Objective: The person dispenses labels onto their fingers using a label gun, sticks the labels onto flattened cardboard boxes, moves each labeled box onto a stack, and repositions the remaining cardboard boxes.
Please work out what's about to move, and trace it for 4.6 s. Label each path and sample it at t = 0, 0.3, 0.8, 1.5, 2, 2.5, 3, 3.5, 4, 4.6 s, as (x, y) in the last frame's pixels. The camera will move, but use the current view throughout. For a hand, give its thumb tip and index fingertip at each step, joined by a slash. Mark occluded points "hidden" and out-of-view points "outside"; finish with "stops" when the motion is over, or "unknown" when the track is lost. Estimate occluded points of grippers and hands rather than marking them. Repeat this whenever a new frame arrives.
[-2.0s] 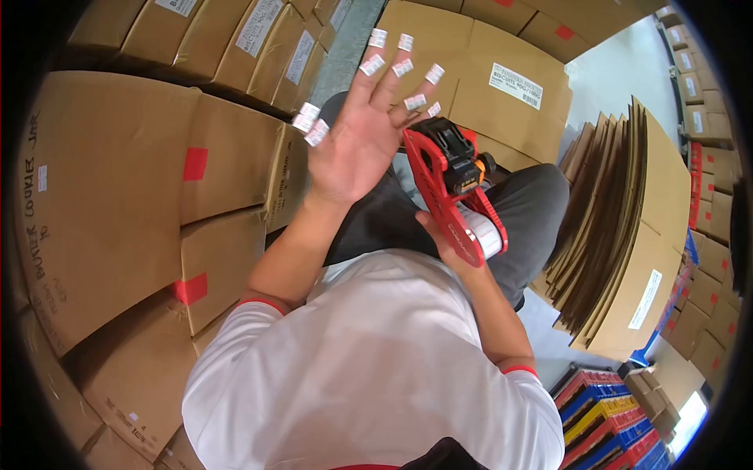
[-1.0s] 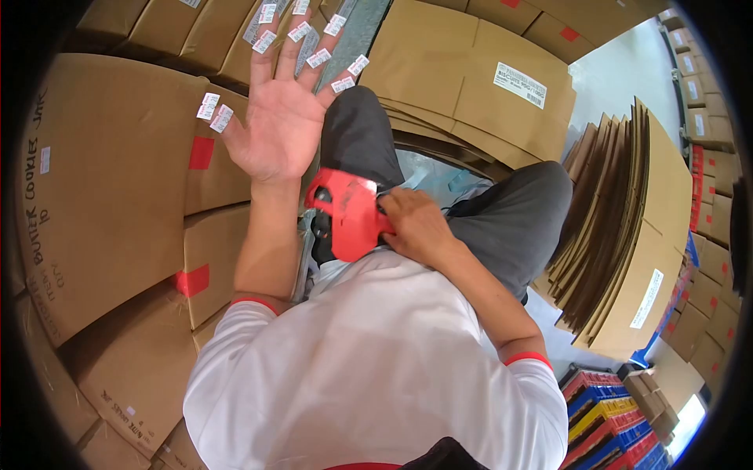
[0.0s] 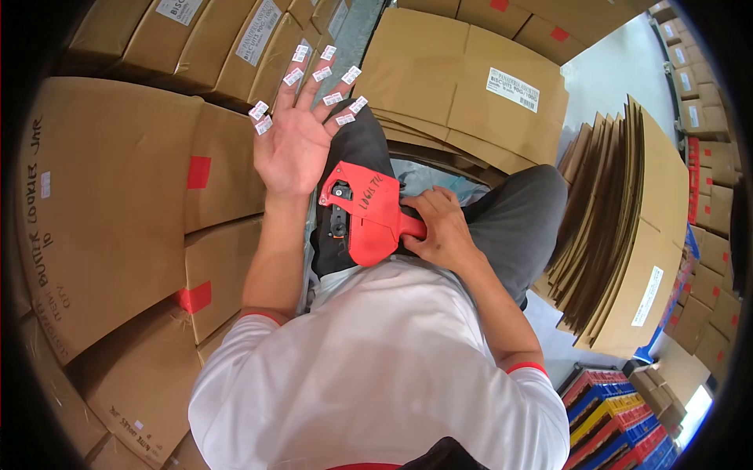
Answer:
red label gun: (367, 214) (389, 175) (327, 71) (320, 102) (319, 106) (326, 92) stops
bundle of flattened cardboard boxes: (461, 96) (461, 96) (461, 96) (461, 96) (461, 96) (461, 96) (461, 96) (461, 97) (478, 95) (470, 92)
flattened cardboard box with label: (461, 80) (461, 80) (461, 80) (461, 80) (461, 80) (461, 80) (461, 80) (494, 73) (508, 67) (506, 45)
left hand: (256, 113)/(305, 59) (183, 124)/(229, 54) (313, 27)/outside (393, 18)/outside (410, 23)/outside (365, 6)/outside (401, 1)/outside (412, 30)/(444, 26) (462, 49)/(493, 55) (494, 14)/(535, 34)
right hand: (408, 235)/(405, 204) (410, 215)/(412, 191) (339, 93)/(335, 100) (314, 124)/(327, 119) (314, 129)/(327, 125) (416, 90)/(417, 87) (549, 132)/(551, 140) (559, 130)/(550, 140) (574, 109)/(565, 121) (567, 120)/(540, 108)

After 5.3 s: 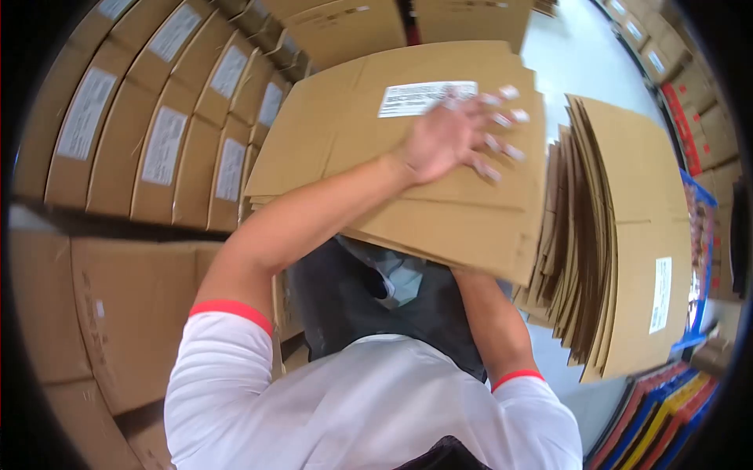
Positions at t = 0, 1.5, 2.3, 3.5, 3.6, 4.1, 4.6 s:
bundle of flattened cardboard boxes: (394, 159) (410, 252) (392, 264) stops
flattened cardboard box with label: (394, 141) (392, 249) (339, 263) (339, 263) (339, 263) (377, 256) (536, 199)
left hand: (455, 88)/(511, 102) (529, 265)/(561, 246) (377, 170)/(430, 150) (369, 162)/(416, 142) (371, 162)/(417, 142) (378, 162)/(426, 144) (344, 185)/(407, 135)
right hand: (483, 191)/(461, 179) (560, 250)/(558, 237) (460, 211)/(464, 204) (495, 219)/(503, 223) (490, 221)/(503, 221) (539, 220)/(552, 226) (662, 302)/(680, 284)

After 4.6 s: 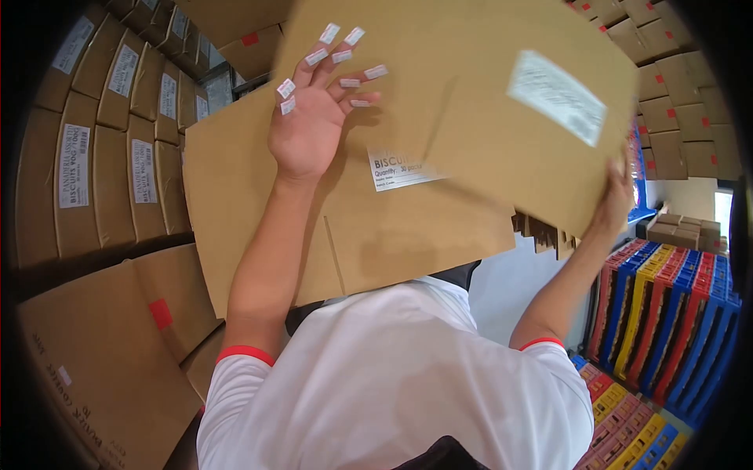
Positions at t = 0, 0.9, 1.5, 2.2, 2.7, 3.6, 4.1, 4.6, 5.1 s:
flattened cardboard box with label: (465, 88) (566, 121) stops
flattened cardboard box with label: (347, 194) (347, 194) (347, 194) (347, 194) (346, 175) (435, 130) (567, 119) stops
left hand: (284, 92)/(335, 42) (288, 108)/(333, 70) (291, 107)/(332, 70) (292, 104)/(334, 70) (300, 103)/(338, 71) (271, 93)/(312, 33) (318, 106)/(348, 74) (327, 110)/(355, 83) (320, 105)/(350, 80)
right hand: (609, 162)/(620, 145) (382, 116)/(382, 109) (445, 135)/(449, 141) (451, 160)/(462, 163) (492, 148)/(497, 146) (590, 169)/(602, 148) (632, 220)/(642, 219) (409, 112)/(410, 109) (437, 106)/(439, 110)

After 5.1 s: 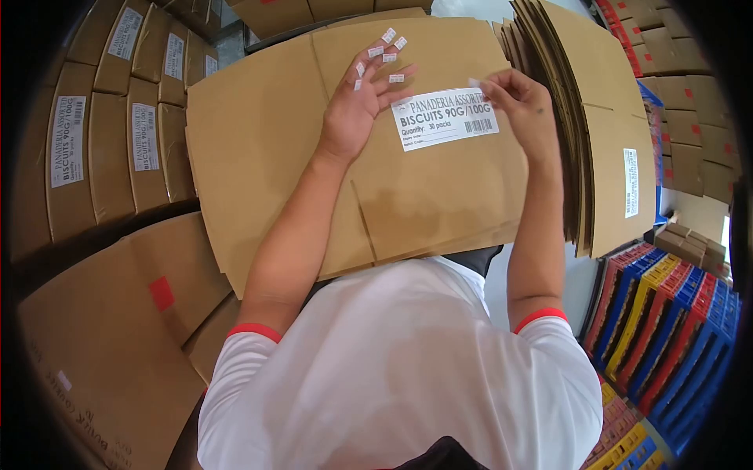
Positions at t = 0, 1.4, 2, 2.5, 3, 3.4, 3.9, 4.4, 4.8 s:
flattened cardboard box with label: (355, 147) (367, 140) (616, 104) (610, 114) stops
left hand: (356, 67)/(390, 43) (365, 71)/(393, 45) (342, 75)/(373, 41) (346, 79)/(383, 44) (360, 98)/(392, 53) (380, 95)/(397, 55) (384, 92)/(400, 57) stops
right hand: (483, 84)/(485, 89) (526, 113)/(536, 114) (658, 229)/(668, 225) (580, 137)/(577, 131) (404, 89)/(408, 89) (468, 91)/(469, 96) (469, 108)/(475, 118) (470, 110)/(486, 109) (503, 109)/(513, 108)

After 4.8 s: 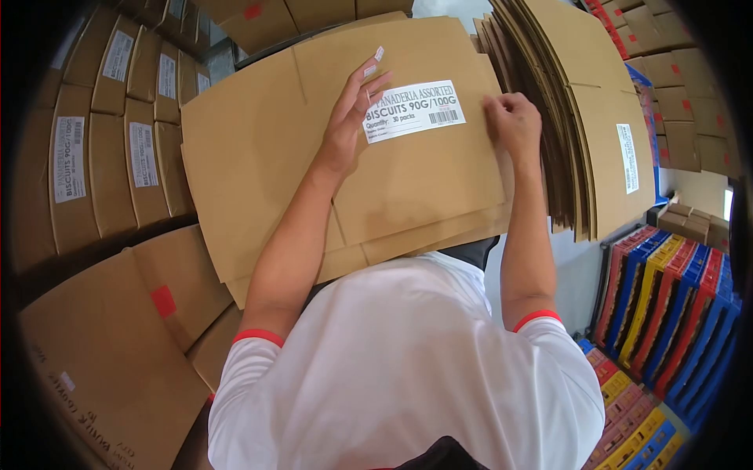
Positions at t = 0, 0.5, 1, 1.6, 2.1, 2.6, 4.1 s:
flattened cardboard box with label: (344, 143) (371, 141) (364, 135) (620, 92) (597, 103) stops
left hand: (364, 93)/(378, 59) (371, 96)/(382, 62) (372, 99)/(383, 62) (339, 84)/(371, 59) (349, 83)/(386, 69) (350, 85)/(388, 72) unknown
right hand: (485, 100)/(496, 98) (482, 81)/(492, 85) (486, 77)/(487, 79) (665, 214)/(676, 216) (588, 121)/(588, 111) (418, 92)/(424, 89) (460, 116)/(468, 124)

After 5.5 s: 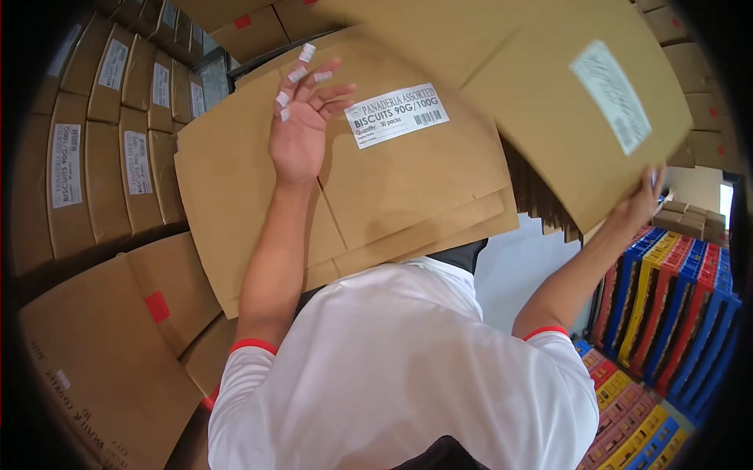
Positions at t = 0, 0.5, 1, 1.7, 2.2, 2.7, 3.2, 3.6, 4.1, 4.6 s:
flattened cardboard box with label: (535, 76) (586, 97) (586, 99) (586, 99) (586, 99) (586, 99) (586, 99) hidden hidden hidden
flattened cardboard box with label: (344, 153) (344, 153) (344, 153) (344, 153) (344, 153) (344, 153) (378, 144) (554, 70) (587, 97) (584, 94)
left hand: (283, 102)/(315, 60) (312, 109)/(354, 80) (315, 120)/(359, 86) (332, 111)/(356, 80) (332, 110)/(360, 84) (333, 110)/(360, 85) (340, 116)/(362, 84) (283, 112)/(296, 77) (316, 112)/(354, 105) (315, 108)/(365, 106)
right hand: (647, 168)/(658, 160) (640, 185)/(648, 182) (382, 100)/(381, 100) (442, 99)/(445, 107) (430, 104)/(437, 110) (449, 101)/(465, 97) (481, 99)/(492, 89) (651, 172)/(664, 168) (631, 184)/(639, 178) (377, 112)/(379, 106)

